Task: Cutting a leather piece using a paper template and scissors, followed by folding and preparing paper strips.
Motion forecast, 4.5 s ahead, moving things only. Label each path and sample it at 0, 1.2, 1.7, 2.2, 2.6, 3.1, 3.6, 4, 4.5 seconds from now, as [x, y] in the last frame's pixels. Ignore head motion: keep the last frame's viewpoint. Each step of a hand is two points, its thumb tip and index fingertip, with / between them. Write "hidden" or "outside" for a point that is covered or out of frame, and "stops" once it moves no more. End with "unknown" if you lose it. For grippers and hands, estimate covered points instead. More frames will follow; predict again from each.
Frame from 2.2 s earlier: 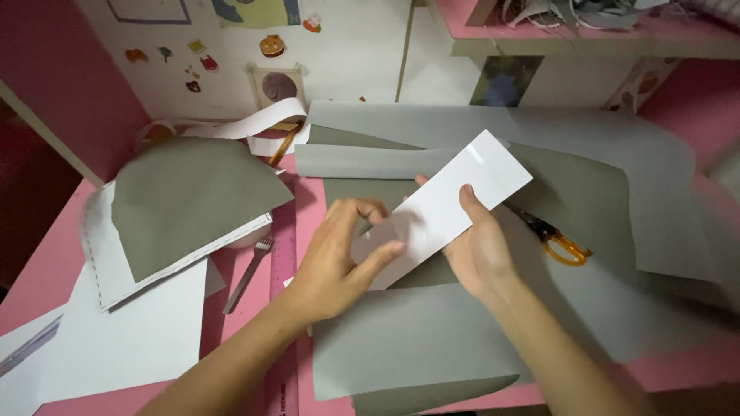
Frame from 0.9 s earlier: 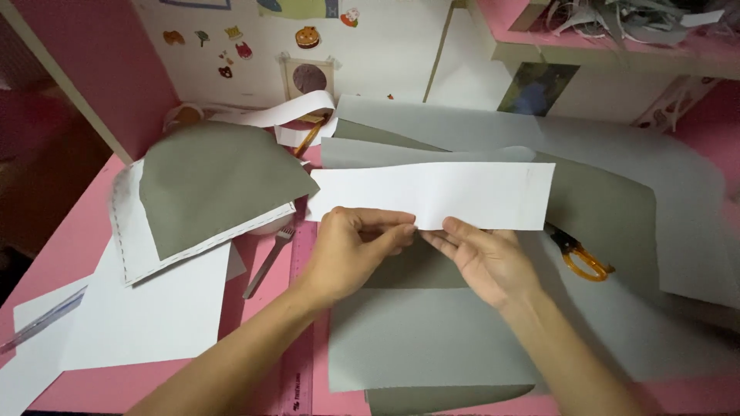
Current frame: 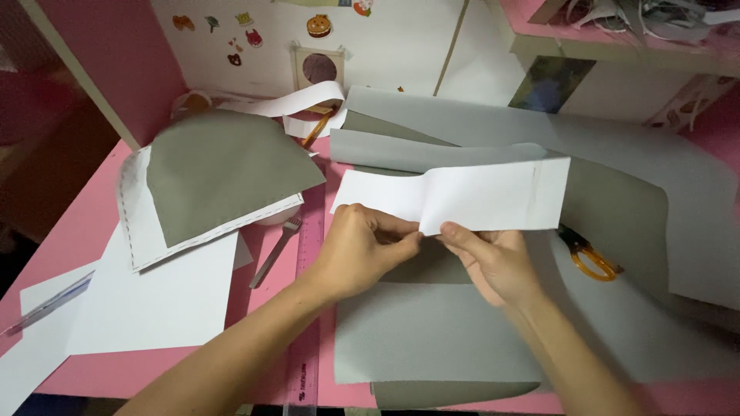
white paper strip: [442, 200] [454, 190] [457, 188] [452, 189] [444, 201] [443, 203] [449, 198] stops
left hand: [417, 239]/[418, 231] [429, 222]/[432, 202] [426, 227]/[433, 217] [427, 224]/[440, 213] [424, 229]/[437, 231] [421, 231]/[432, 230] [427, 226]/[437, 223] [422, 225]/[432, 225] [422, 223]/[437, 218]
right hand: [447, 230]/[449, 187] [465, 221]/[456, 194] [472, 207]/[460, 183] [470, 213]/[452, 201] [466, 211]/[447, 201] [462, 218]/[443, 203] [460, 215]/[445, 206] [458, 218]/[443, 206] [459, 213]/[442, 199]

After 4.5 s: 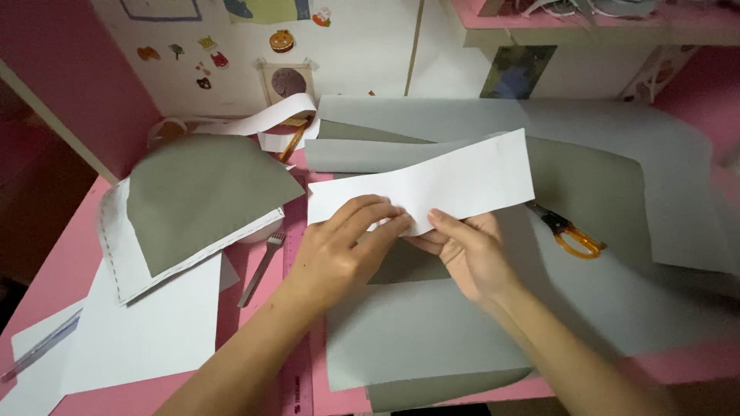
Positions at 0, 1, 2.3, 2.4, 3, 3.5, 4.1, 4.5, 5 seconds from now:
white paper strip: [416, 194] [420, 186] [429, 186] [430, 187] [406, 214] [414, 204] [418, 194] [432, 178] [447, 244]
left hand: [394, 225]/[407, 219] [407, 245]/[409, 241] [407, 240]/[405, 234] [396, 220]/[394, 224] [394, 223]/[392, 214] [397, 232]/[396, 228] [403, 247]/[401, 247] [427, 280]/[427, 274] [338, 189]/[330, 212]
right hand: [431, 211]/[415, 199] [441, 202]/[427, 196] [434, 204]/[427, 181] [433, 213]/[426, 195] [409, 230]/[408, 218] [408, 215]/[407, 211] [426, 219]/[426, 213] [447, 202]/[445, 193] [473, 194]/[465, 184]

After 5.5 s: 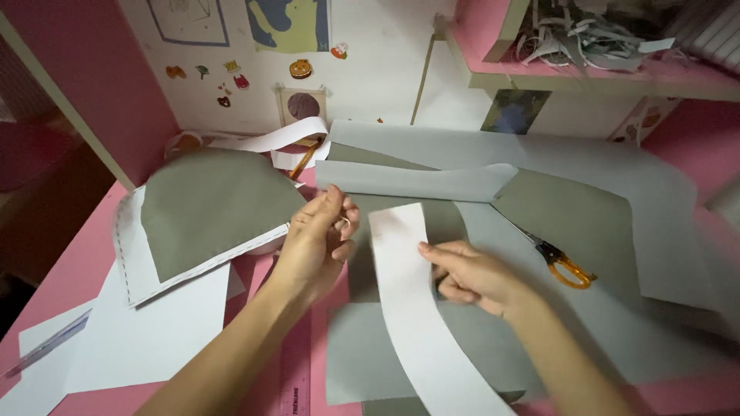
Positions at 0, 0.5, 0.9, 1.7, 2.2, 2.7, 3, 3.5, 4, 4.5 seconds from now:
white paper strip: [425, 341] [434, 333] [430, 332] [422, 338] [417, 342] [415, 348] [415, 345] [412, 349] [415, 346] [419, 343]
left hand: [332, 184]/[347, 203] [332, 185]/[344, 220] [341, 185]/[347, 218] [401, 240]/[399, 236] [393, 249]/[401, 242] [394, 252]/[403, 246] [395, 254]/[402, 247] [400, 256]/[400, 254] [399, 255]/[404, 249] [398, 245]/[400, 242]
right hand: [421, 245]/[408, 268] [427, 256]/[422, 224] [425, 257]/[419, 226] [418, 256]/[422, 249] [411, 254]/[401, 247] [415, 257]/[399, 253] [414, 257]/[405, 253] [410, 260]/[405, 257] [410, 257]/[408, 253] [417, 254]/[410, 249]

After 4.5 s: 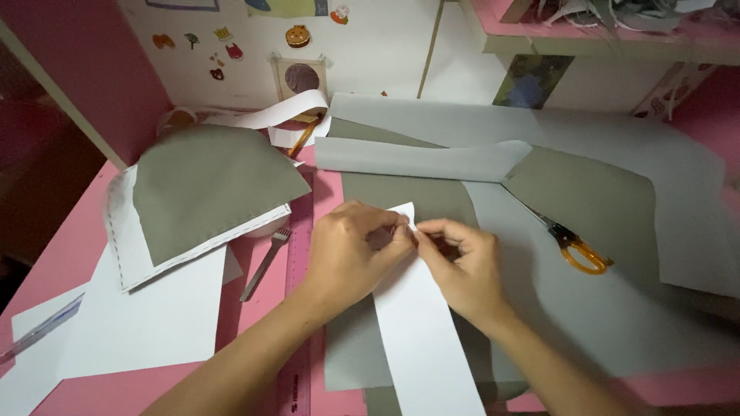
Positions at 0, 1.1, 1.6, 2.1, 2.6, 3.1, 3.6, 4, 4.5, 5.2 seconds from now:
white paper strip: [422, 332] [415, 330] [419, 319] [427, 316] [417, 324] [418, 326] [429, 322] [429, 322] [472, 297] [432, 322]
left hand: [400, 229]/[403, 226] [403, 224]/[399, 229] [394, 212]/[394, 216] [408, 215]/[405, 190] [401, 226]/[404, 221] [399, 233]/[399, 228] [380, 214]/[380, 208] [372, 213]/[371, 206] [327, 177]/[327, 173] [391, 215]/[392, 215]
right hand: [421, 238]/[414, 233] [435, 223]/[424, 240] [452, 210]/[440, 225] [453, 206]/[445, 220] [436, 219]/[430, 236] [432, 222]/[433, 254] [456, 207]/[451, 243] [462, 204]/[463, 246] [516, 183]/[508, 198] [454, 206]/[461, 246]

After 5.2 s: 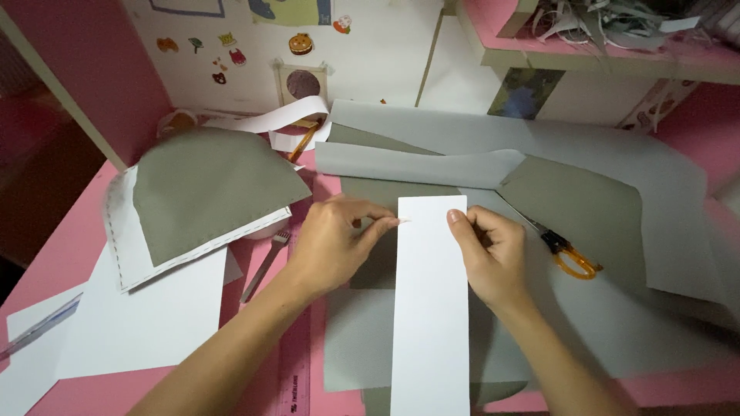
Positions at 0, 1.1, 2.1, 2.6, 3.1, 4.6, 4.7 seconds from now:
left hand: [393, 219]/[393, 219] [407, 225]/[407, 218] [386, 232]/[408, 217] [383, 231]/[397, 236] [396, 229]/[402, 228] [410, 243]/[408, 231] [411, 244]/[410, 233]
right hand: [453, 211]/[460, 250] [460, 209]/[463, 245] [426, 229]/[431, 248] [426, 228]/[433, 247] [423, 230]/[428, 250] [413, 245]/[423, 253] [415, 245]/[423, 253]

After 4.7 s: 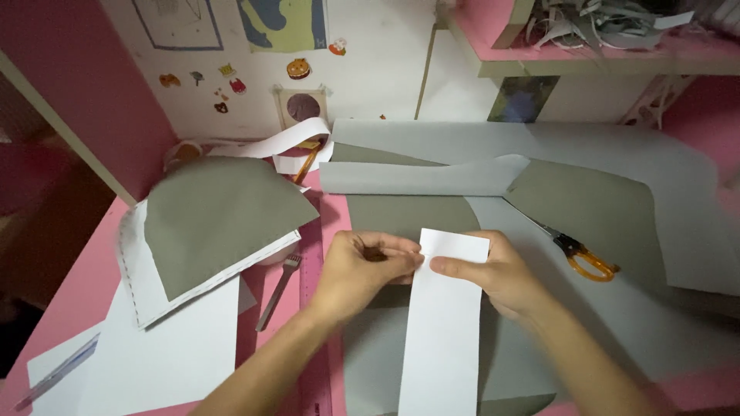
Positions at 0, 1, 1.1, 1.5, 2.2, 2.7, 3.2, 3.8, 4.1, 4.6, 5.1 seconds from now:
white paper strip: [443, 342] [449, 342] [449, 343] [442, 350] [430, 343] [431, 355] [417, 339] [397, 332] [381, 328] [471, 210] [452, 270]
left hand: [422, 263]/[420, 251] [412, 265]/[389, 285] [412, 264]/[389, 286] [402, 274]/[394, 288] [409, 258]/[415, 267] [399, 272]/[403, 279] [394, 248]/[399, 259] [395, 236]/[400, 237] [388, 230]/[392, 231] [314, 178]/[326, 181] [318, 189]/[308, 207]
right hand: [426, 263]/[435, 271] [426, 262]/[429, 275] [424, 261]/[440, 278] [417, 264]/[412, 270] [428, 269]/[430, 282] [423, 276]/[429, 288] [419, 264]/[418, 275] [417, 256]/[422, 275] [412, 252]/[421, 268] [561, 180]/[579, 169] [385, 348]/[370, 313]

